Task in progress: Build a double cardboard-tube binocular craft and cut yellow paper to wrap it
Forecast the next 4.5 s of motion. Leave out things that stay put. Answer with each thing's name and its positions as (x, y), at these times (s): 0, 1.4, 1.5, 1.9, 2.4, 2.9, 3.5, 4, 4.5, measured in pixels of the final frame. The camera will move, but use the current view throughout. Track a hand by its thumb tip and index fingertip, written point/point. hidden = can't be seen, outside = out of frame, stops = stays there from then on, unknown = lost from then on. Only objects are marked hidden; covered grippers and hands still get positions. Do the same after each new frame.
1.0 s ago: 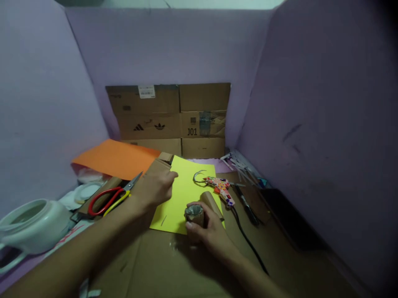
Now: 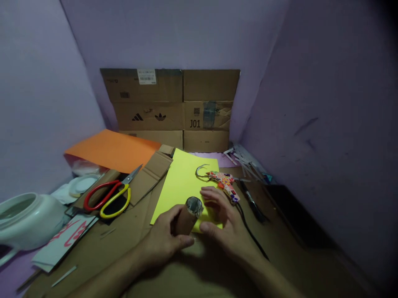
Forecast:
short cardboard tube: (189, 215) (178, 220) (180, 224) (182, 238) (183, 237) (168, 212) (184, 224) (186, 225) (186, 230)
short cardboard tube: hidden (209, 209) (210, 220) (205, 240) (206, 238) (205, 201) (186, 197) stops
left hand: (195, 240)/(194, 217) (183, 242)/(182, 222) (183, 250)/(184, 228) (187, 264)/(189, 244) (188, 266)/(188, 245) (172, 219)/(177, 211) (179, 224)/(190, 214) (180, 222)/(190, 216) (189, 232)/(195, 223)
right hand: (195, 226)/(198, 196) (203, 218)/(202, 202) (202, 235)/(203, 211) (199, 257)/(200, 238) (198, 258)/(201, 240) (198, 210)/(201, 196) (205, 201)/(196, 203) (204, 223)/(196, 210) (199, 220)/(197, 217)

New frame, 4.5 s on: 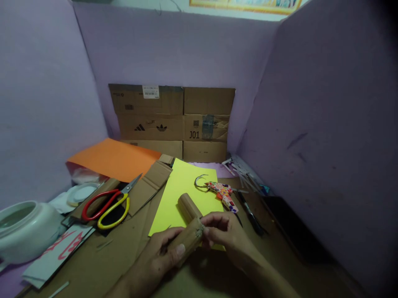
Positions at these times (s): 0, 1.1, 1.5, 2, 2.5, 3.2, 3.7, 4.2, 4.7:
short cardboard tube: (186, 242) (179, 260) (177, 247) (173, 223) (213, 199) hidden hidden hidden hidden
short cardboard tube: (188, 207) (188, 207) (188, 207) (185, 222) (219, 221) hidden hidden (234, 179) (234, 179)
long cardboard tube: (96, 197) (96, 197) (96, 197) (96, 197) (96, 197) (96, 197) (96, 197) (96, 197) (91, 191)
left hand: (188, 243)/(195, 234) (160, 213)/(149, 227) (175, 233)/(171, 228) (165, 209)/(167, 200) (172, 224)/(181, 209) (168, 222)/(165, 213) (107, 195)/(111, 192) (116, 218)/(119, 205) (118, 220)/(120, 205)
right hand: (199, 231)/(196, 228) (180, 248)/(183, 247) (195, 214)/(200, 205) (187, 232)/(177, 218) (222, 240)/(214, 213) unknown

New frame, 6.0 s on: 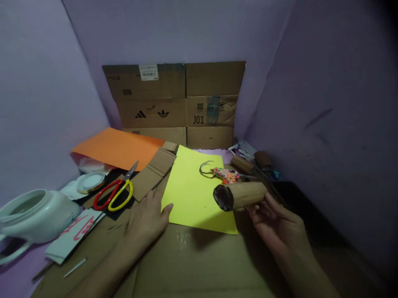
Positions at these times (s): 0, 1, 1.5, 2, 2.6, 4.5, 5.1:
long cardboard tube: (240, 196) (257, 188) (261, 187) (257, 188) (220, 209) (187, 213) (220, 246)
yellow paper sheet: (198, 187) (198, 187) (198, 187) (198, 187) hidden (200, 213) (200, 213)
thin curled strip: (206, 169) (206, 169) (237, 206) (247, 201) hidden hidden hidden
right hand: (261, 195)/(263, 191) (274, 201)/(277, 193) (281, 196)/(284, 193) (277, 197)/(283, 196) (242, 200)/(245, 198) outside/(220, 270) (271, 252)/(265, 250)

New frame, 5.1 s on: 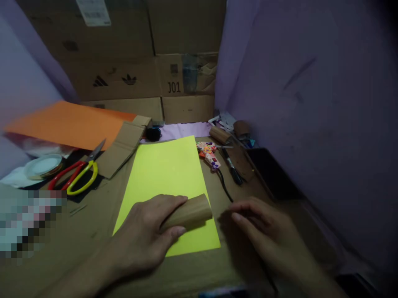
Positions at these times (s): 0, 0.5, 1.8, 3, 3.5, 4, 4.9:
long cardboard tube: (185, 214) (194, 218) (180, 208) hidden (191, 207) (187, 209) (177, 204)
yellow paper sheet: (167, 186) (167, 186) (159, 181) (171, 173) (174, 172) (172, 172) (156, 174)
left hand: (179, 226)/(187, 201) (189, 232)/(196, 210) (155, 228)/(166, 201) unknown
right hand: (232, 212)/(228, 211) (224, 244)/(220, 250) (206, 203)/(211, 213) (214, 228)/(208, 190) (214, 229)/(209, 203) (208, 225)/(207, 210) (192, 205)/(196, 191)

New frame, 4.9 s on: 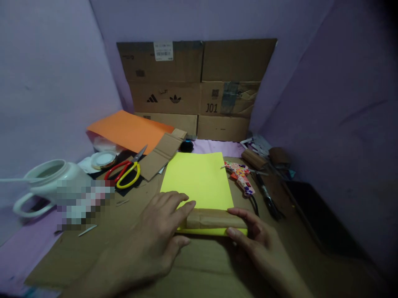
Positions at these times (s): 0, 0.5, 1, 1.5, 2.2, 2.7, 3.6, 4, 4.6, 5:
long cardboard tube: (213, 220) (216, 221) (215, 224) (215, 232) (215, 239) (215, 234) (214, 228) stops
yellow paper sheet: (197, 186) (195, 186) (198, 186) (194, 200) (193, 203) (191, 200) (196, 191) stops
left hand: (180, 233)/(198, 208) (192, 235)/(209, 217) (201, 204)/(205, 194) (206, 159)/(205, 154) (205, 159)/(204, 154) (207, 157)/(205, 153) (183, 237)/(194, 222) (183, 233)/(177, 239) (180, 234)/(176, 247) (186, 238)/(179, 246)
right hand: (226, 225)/(228, 212) (226, 226)/(227, 211) (227, 231)/(227, 213) (231, 242)/(227, 221) (233, 249)/(229, 226) (233, 245)/(227, 221) (229, 238)/(224, 212) stops

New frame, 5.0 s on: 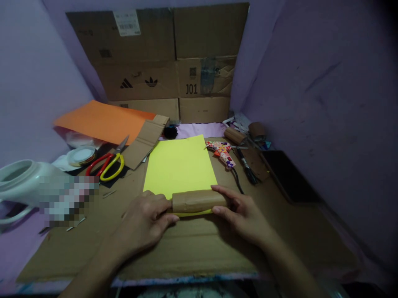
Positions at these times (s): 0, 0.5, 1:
right hand: (214, 206)/(210, 187) (217, 214)/(210, 188) (218, 213)/(211, 186)

